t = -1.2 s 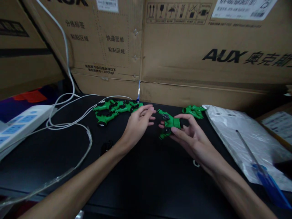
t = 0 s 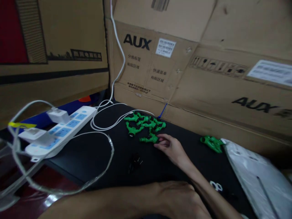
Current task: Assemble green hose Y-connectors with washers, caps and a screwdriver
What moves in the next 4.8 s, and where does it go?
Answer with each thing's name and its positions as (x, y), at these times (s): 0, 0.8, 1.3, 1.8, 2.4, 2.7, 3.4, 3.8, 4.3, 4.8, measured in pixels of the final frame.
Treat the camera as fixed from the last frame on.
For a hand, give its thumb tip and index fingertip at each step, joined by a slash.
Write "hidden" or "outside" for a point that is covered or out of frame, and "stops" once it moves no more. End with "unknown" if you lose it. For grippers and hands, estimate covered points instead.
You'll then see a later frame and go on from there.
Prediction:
green hose Y-connector: (209, 142) (202, 147) (184, 190) (184, 190) (184, 190) (184, 190) (184, 191) (197, 191) (190, 190) (178, 181)
small black valve knob: hidden hidden hidden hidden (175, 167) (169, 167) (169, 171) (184, 187) hidden hidden
left hand: outside (202, 201)/(202, 196) (141, 164)/(142, 150) (148, 160)/(149, 151) (180, 163)/(176, 162) (166, 163)/(176, 166) (164, 170)/(172, 168) (190, 185)/(184, 187) (154, 164)/(157, 152) (153, 167)/(157, 157)
right hand: (155, 145)/(157, 139) (206, 157)/(204, 152) unknown

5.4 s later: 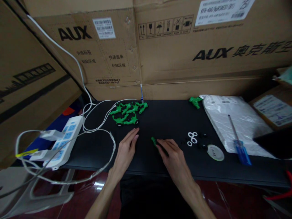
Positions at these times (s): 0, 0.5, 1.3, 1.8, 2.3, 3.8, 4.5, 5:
green hose Y-connector: (156, 143) (164, 147) (164, 147) (164, 147) (165, 148) (164, 150) (151, 165) (151, 165)
blue-handled screwdriver: (239, 145) (239, 145) (261, 141) (253, 128) (240, 130) (170, 119) (166, 117) (172, 117)
small black valve knob: hidden (159, 143) (159, 143) (159, 144) hidden hidden (151, 153) (151, 153)
left hand: (138, 137)/(140, 129) (140, 138)/(139, 134) (150, 134)/(152, 135) (157, 141)/(160, 140) (159, 143)/(162, 143) (159, 145)/(162, 144) (180, 198)/(178, 193) unknown
right hand: (160, 145)/(154, 141) (202, 148)/(202, 141) (255, 147)/(276, 158) (261, 132)/(279, 136) (277, 127)/(262, 127) (174, 102)/(169, 108) (169, 103)/(171, 98) (173, 104)/(166, 103)

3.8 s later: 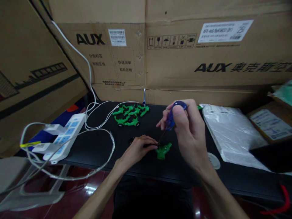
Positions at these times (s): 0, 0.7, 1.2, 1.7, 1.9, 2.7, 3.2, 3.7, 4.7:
green hose Y-connector: (162, 151) (150, 162) (150, 162) (150, 162) (152, 157) (157, 160) (159, 156) (162, 154) (162, 147)
blue-handled screwdriver: (171, 122) (163, 119) (169, 122) (171, 125) (160, 129) (161, 123) (159, 128) (165, 122) (163, 111)
left hand: (158, 147)/(161, 147) (174, 199)/(172, 195) unknown
right hand: (175, 106)/(170, 111) (170, 107)/(172, 103) (174, 108)/(168, 107) (179, 107)/(173, 113) (170, 110)/(169, 115) (161, 107)/(160, 109) (159, 103)/(160, 117) (167, 102)/(170, 115) (169, 99)/(160, 108)

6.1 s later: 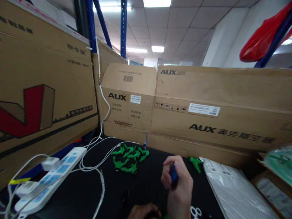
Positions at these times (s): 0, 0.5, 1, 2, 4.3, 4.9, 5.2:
blue-handled screwdriver: (172, 175) (177, 168) (167, 179) (177, 182) outside outside outside
small black valve knob: hidden hidden hidden hidden (124, 206) outside outside
right hand: (174, 159)/(165, 167) (166, 159)/(166, 171) (168, 171)/(168, 191) (180, 163)/(174, 170) outside (170, 218)/outside outside

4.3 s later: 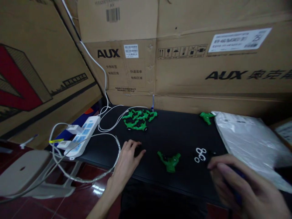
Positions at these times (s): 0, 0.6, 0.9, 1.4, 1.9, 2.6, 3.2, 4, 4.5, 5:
blue-handled screwdriver: (235, 182) (196, 168) (191, 166) (188, 178) (200, 172) (189, 166) (185, 165) (198, 168) (197, 164) (196, 163)
small black valve knob: (138, 150) (164, 157) (168, 161) (167, 172) hidden hidden hidden (173, 151) (175, 157) hidden
left hand: (142, 149)/(141, 145) (164, 161)/(164, 154) (170, 165)/(169, 158) (167, 178)/(169, 166) (143, 143)/(145, 141) (145, 143)/(147, 144) (143, 142)/(144, 140) (171, 154)/(174, 148) (176, 161)/(177, 155) (176, 169)/(174, 158)
right hand: (217, 161)/(210, 169) (176, 155)/(174, 162) (173, 156)/(168, 159) (170, 176)/(171, 178) (181, 163)/(180, 159) (177, 159)/(176, 157) (176, 158)/(173, 158) (179, 157)/(177, 151) (178, 154)/(175, 156) (179, 158)/(177, 154)

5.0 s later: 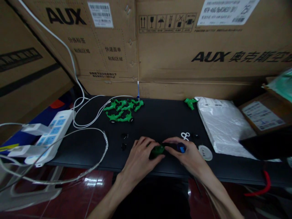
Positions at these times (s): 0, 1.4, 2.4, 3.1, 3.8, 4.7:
green hose Y-connector: (157, 150) (152, 151) (158, 152) (160, 155) stops
blue-handled screwdriver: (181, 148) (169, 161) (220, 158) (250, 151) (246, 148) (241, 145)
left hand: (163, 156)/(161, 147) (128, 136)/(128, 133) (160, 149)/(163, 147) (160, 156)/(165, 152) (162, 158)/(165, 156) (163, 158)/(165, 155)
right hand: (165, 146)/(164, 143) (161, 158)/(155, 147) (188, 147)/(184, 145) (217, 125)/(211, 131) (219, 115)/(214, 124) (224, 112)/(212, 123)

